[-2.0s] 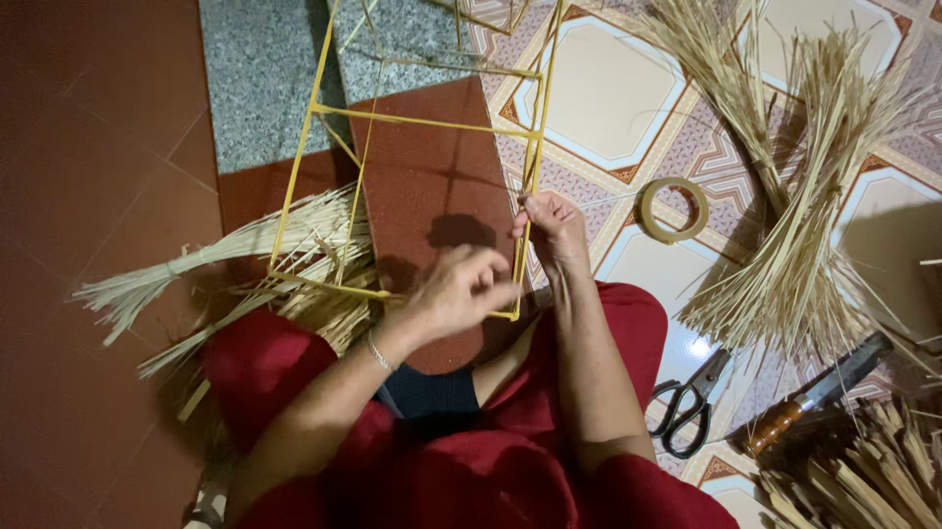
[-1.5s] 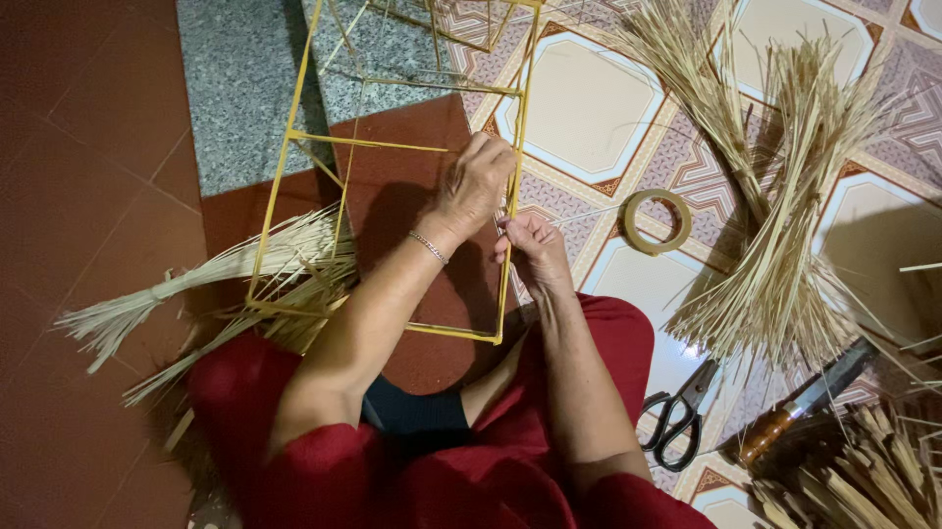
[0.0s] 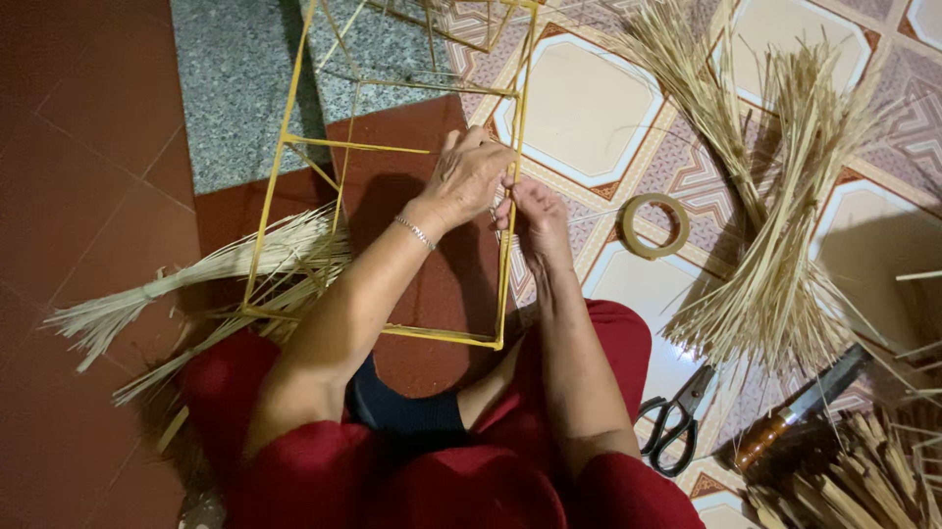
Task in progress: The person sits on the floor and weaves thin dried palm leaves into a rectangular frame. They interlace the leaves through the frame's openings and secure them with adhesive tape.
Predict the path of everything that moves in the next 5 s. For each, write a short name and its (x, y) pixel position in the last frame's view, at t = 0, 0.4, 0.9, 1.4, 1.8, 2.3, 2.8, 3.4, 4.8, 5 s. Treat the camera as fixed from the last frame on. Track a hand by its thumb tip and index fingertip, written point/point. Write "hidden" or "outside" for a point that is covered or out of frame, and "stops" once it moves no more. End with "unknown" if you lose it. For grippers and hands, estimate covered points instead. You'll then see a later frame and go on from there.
yellow rectangular wire frame: (402, 150) (411, 159) (387, 195) (392, 192) (414, 177) (421, 176) (423, 176) (432, 166) (422, 154) (403, 156)
left hand: (503, 179)/(505, 174) (319, 211)/(316, 195) (263, 265)/(282, 274) (286, 269)/(284, 255) (419, 317)/(420, 311) (434, 311)/(434, 297) (443, 299)/(440, 299) (448, 296)/(447, 290) (468, 302)/(468, 291) (477, 316)/(485, 275)
right hand: (519, 185)/(507, 183) (519, 181)/(508, 192) (521, 216)/(497, 211) (535, 276)/(533, 267) (560, 225)/(556, 221) (566, 219)/(562, 221) (581, 218)/(584, 203) (462, 307)/(456, 294) (489, 295)/(483, 295) (493, 291)/(483, 290)

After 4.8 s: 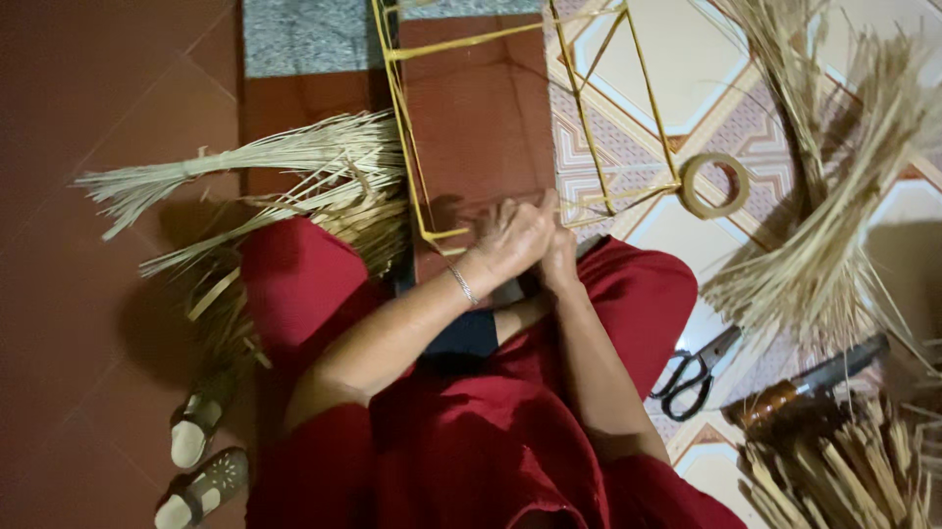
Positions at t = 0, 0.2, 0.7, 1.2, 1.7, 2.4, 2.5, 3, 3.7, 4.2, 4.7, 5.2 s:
yellow rectangular wire frame: (515, 51) (501, 47) (539, 44) (519, 75) (519, 74) (534, 71) (532, 71) (537, 82) (547, 74) (583, 50) (605, 52) (609, 94)
left hand: (542, 215)/(543, 205) (556, 227)/(573, 186) (442, 82)/(432, 81) (493, 149)/(476, 152) (514, 150)/(496, 168) (519, 173)/(521, 165) (519, 174)/(524, 166) (525, 176)/(527, 178) (445, 164)/(441, 170) (504, 185)/(491, 187) (412, 96)/(416, 79) (472, 234)/(468, 248)
right hand: (542, 222)/(533, 223) (550, 217)/(538, 215) (596, 199)/(598, 190) (690, 163)/(685, 155) (725, 176)/(691, 188) (595, 188)/(602, 185) (565, 177)/(572, 163) (542, 174)/(550, 173) (556, 153)/(565, 161) (644, 143)/(689, 128) (636, 159)/(646, 142) (718, 166)/(710, 139)

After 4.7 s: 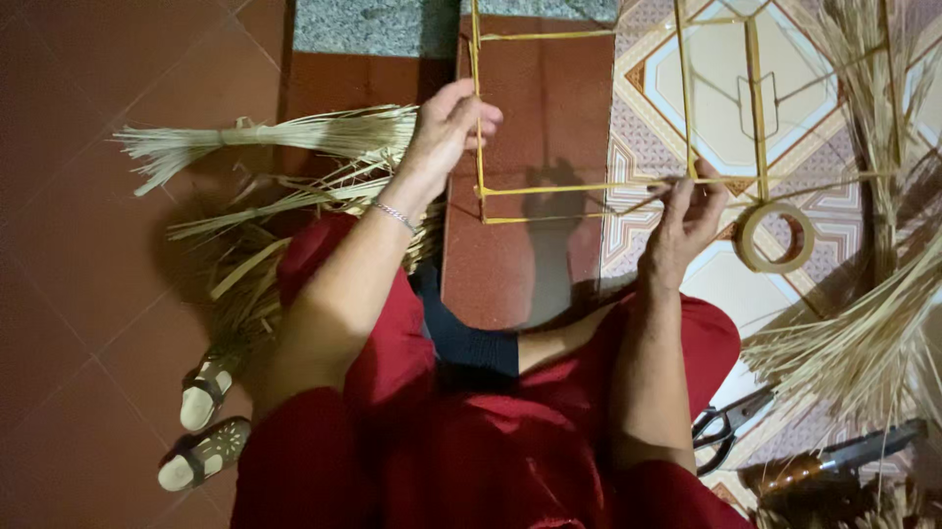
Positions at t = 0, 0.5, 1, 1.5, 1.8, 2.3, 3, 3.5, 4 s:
yellow rectangular wire frame: (670, 76) (664, 118) (675, 115) (638, 124) (570, 125) (547, 92) (618, 88) (617, 84) (606, 86)
left hand: (476, 98)/(480, 83) (515, 237)/(509, 250) (459, 89)/(465, 104) (434, 117)/(434, 123) (382, 117)/(389, 128) (402, 152)/(402, 162) (535, 244)/(530, 245) (525, 192)/(525, 184) (614, 189)/(605, 193)
right hand: (685, 183)/(697, 168) (768, 200)/(762, 172) (743, 204)/(771, 177) (729, 194)/(744, 176) (672, 183)/(679, 161) (671, 196)/(643, 185) (619, 250)/(619, 240) (555, 267)/(568, 260) (651, 228)/(665, 204)

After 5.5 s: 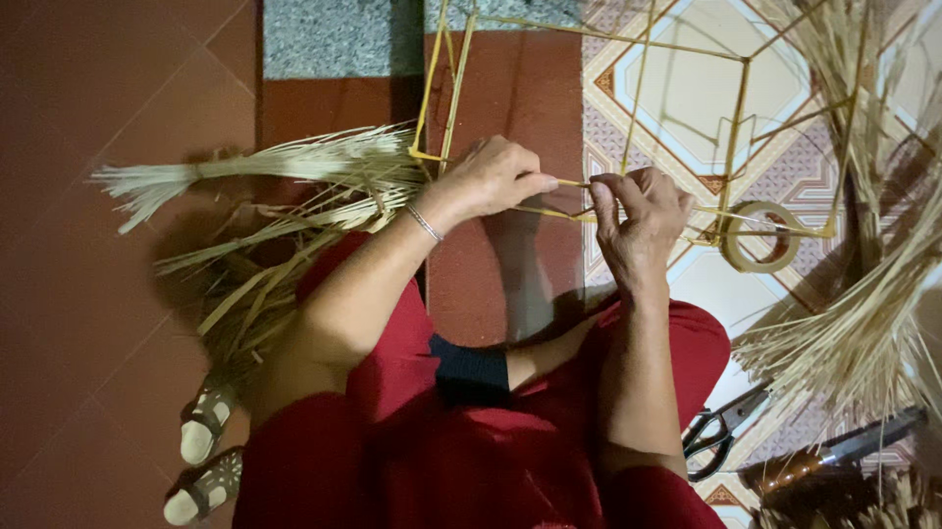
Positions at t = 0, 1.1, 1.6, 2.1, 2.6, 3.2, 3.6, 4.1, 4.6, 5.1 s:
yellow rectangular wire frame: (630, 110) (642, 115) (642, 123) (638, 117) (635, 110) (633, 111) (633, 112) (675, 95) (726, 68) (766, 74)
left hand: (551, 185)/(529, 187) (430, 135)/(435, 136) (460, 177)/(451, 195) (446, 130)/(438, 145) (442, 105)/(428, 113) (453, 113)/(446, 124) (442, 130)/(449, 134) (452, 111)/(453, 93) (506, 96)/(503, 83) (639, 180)/(623, 152)
right hand: (593, 186)/(600, 186) (585, 191)/(639, 161) (587, 235)/(615, 210) (530, 222)/(542, 212) (530, 218)/(540, 209) (529, 218)/(537, 209) (527, 220)/(535, 209) (626, 200)/(631, 205) outside outside

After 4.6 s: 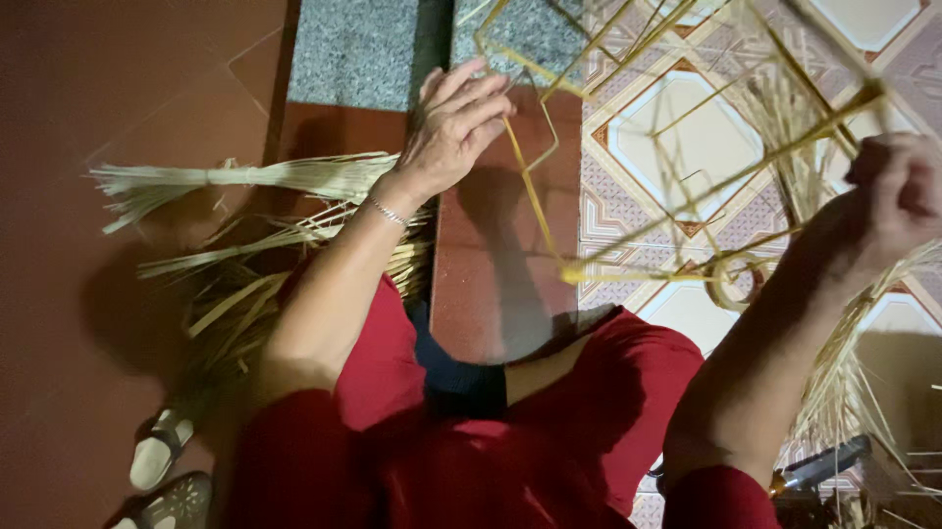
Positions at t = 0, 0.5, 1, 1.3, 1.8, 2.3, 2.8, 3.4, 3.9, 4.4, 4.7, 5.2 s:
yellow rectangular wire frame: (684, 118) (716, 119) (746, 78) (731, 74) (724, 76) (717, 74) (741, 69) (719, 62) (687, 56) (663, 58) (650, 56) (661, 57)
left hand: (503, 125)/(502, 113) (623, 182)/(612, 157) (692, 111)/(684, 102) (677, 106)/(657, 103) (761, 139)/(778, 133) (762, 162)/(739, 166) (780, 150)/(736, 154) (802, 106)/(755, 109) (790, 63)/(769, 51) (739, 21)/outside (420, 26)/(402, 11) (485, 135)/(489, 146)
right hand: (903, 150)/(870, 164) outside/(938, 101) outside (826, 133)/(843, 136) (798, 137)/(815, 142) (777, 169)/(795, 167) (907, 184)/(917, 173) outside (784, 154)/(771, 158) (751, 172)/(750, 176) (721, 183)/(734, 169) (745, 192)/(739, 175)

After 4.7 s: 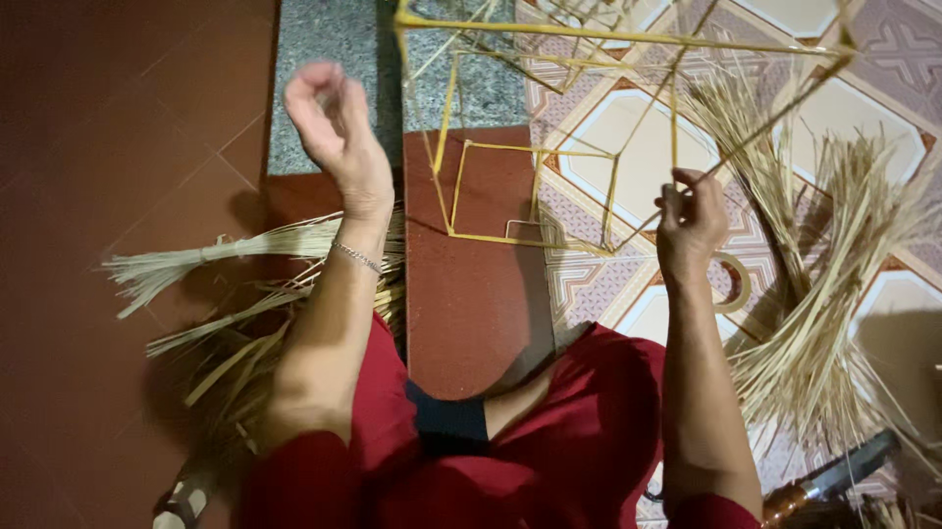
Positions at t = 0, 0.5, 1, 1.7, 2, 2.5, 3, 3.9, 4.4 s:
yellow rectangular wire frame: (581, 81) (592, 80) (600, 96) (599, 106) (597, 107) (598, 110) (600, 105) (589, 104) (582, 117)
left hand: (354, 88)/(335, 77) (445, 171)/(451, 181) (429, 125)/(455, 132) (436, 125)/(444, 134) (428, 113)/(438, 137) (431, 177)/(444, 173) (432, 184)/(450, 188) (429, 233)/(435, 235) (427, 236)/(440, 239)
right hand: (669, 186)/(679, 171) (696, 191)/(689, 175) (692, 196)/(680, 189) (688, 202)/(680, 191) (687, 203)/(678, 191) (695, 205)/(684, 197) (695, 207)/(683, 197) (692, 206)/(679, 199) (681, 209)/(676, 191)

